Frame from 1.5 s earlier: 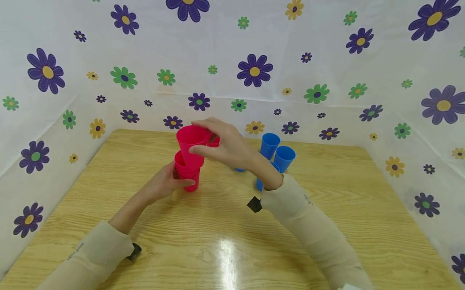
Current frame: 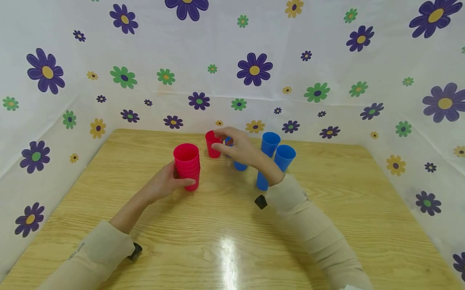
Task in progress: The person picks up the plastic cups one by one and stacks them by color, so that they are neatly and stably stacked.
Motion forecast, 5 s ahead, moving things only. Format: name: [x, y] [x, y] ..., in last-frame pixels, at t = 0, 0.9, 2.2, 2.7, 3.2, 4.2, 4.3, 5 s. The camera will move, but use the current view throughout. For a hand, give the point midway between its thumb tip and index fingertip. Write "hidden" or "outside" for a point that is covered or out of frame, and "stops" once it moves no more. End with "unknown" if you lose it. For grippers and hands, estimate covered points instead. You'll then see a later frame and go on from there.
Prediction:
red plastic cup: [213, 145] [213, 145] [214, 144] [216, 146] [219, 149] [233, 166] [233, 168] [228, 162]
right hand: [215, 140] [227, 131] [215, 137] [216, 138] [220, 142] [232, 158] [232, 160] [227, 154]

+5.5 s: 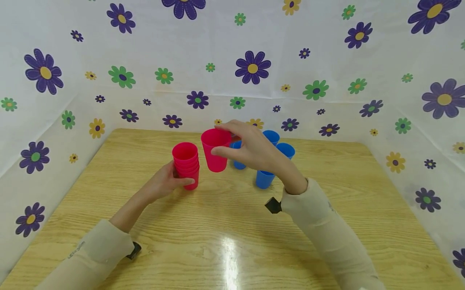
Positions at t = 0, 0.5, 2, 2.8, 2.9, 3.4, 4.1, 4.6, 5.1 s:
stack of red plastic cups: [187, 173] [187, 173] [187, 173] [187, 173] [187, 173] [188, 165] [187, 158] [182, 148] [177, 143]
red plastic cup: [216, 150] [209, 139] [182, 137] [185, 151] [185, 151] [185, 146] [184, 138] [179, 129] [174, 124]
left hand: [195, 170] [195, 170] [195, 170] [195, 170] [195, 171] [195, 167] [194, 160] [189, 151] [185, 146]
right hand: [217, 141] [209, 128] [182, 130] [207, 148] [212, 150] [238, 157] [270, 160] [280, 163] [275, 168]

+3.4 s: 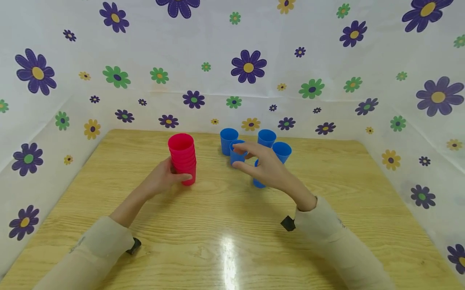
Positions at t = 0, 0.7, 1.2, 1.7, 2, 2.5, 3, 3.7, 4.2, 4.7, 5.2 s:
stack of red plastic cups: [185, 165] [183, 158] [178, 148] [174, 143] stops
red plastic cup: [181, 146] [180, 138] [175, 129] [170, 124] stops
blue plastic cup: [259, 177] [259, 177] [259, 177] [259, 177] [259, 177] [262, 171] [264, 174] [274, 182] [280, 183] [291, 181] [292, 185]
left hand: [191, 167] [191, 160] [186, 151] [181, 146] [179, 145] [179, 145] [179, 146] [167, 165] [194, 175] [214, 159] [232, 148]
right hand: [234, 157] [267, 159] [276, 162] [272, 167] [267, 167] [265, 166] [266, 168] [274, 175] [280, 177] [291, 175] [292, 176]

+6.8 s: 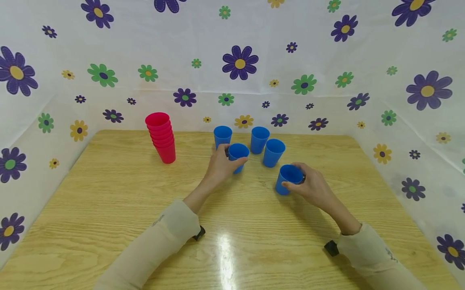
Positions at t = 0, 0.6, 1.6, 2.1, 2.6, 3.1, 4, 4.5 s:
blue plastic cup: [238, 158] [263, 161] [295, 159] [296, 162] [297, 163] [296, 169] [292, 172] [292, 172]
left hand: [239, 151] [264, 152] [295, 151] [296, 154] [298, 155] [297, 157] [265, 144] [234, 134]

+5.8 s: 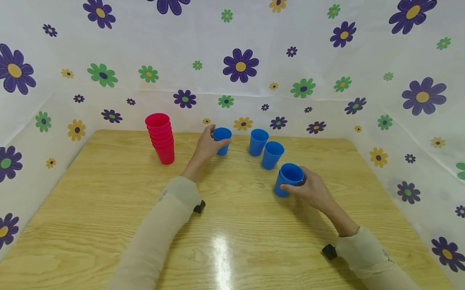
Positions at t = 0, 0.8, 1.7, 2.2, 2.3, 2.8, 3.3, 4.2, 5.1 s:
blue plastic cup: [222, 141] [223, 143] [228, 149] [244, 152] [249, 153] [273, 154] [293, 156] [294, 172] [294, 172]
left hand: [224, 132] [224, 134] [231, 139] [248, 142] [252, 142] [275, 144] [294, 145] [294, 149] [267, 148]

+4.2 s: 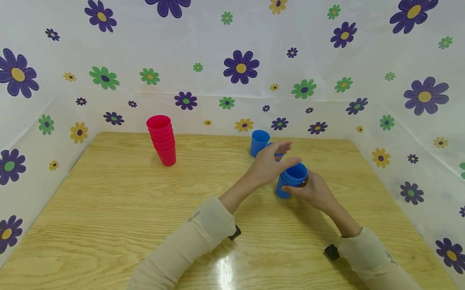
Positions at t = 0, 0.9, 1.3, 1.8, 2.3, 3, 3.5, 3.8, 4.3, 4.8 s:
blue plastic cup: [274, 156] [274, 156] [276, 155] [276, 156] [271, 161] [255, 169] [253, 173] [261, 174] [286, 172] [307, 163]
left hand: [295, 150] [268, 149] [273, 150] [276, 149] [272, 153] [259, 159] [255, 162] [263, 162] [287, 159] [308, 151]

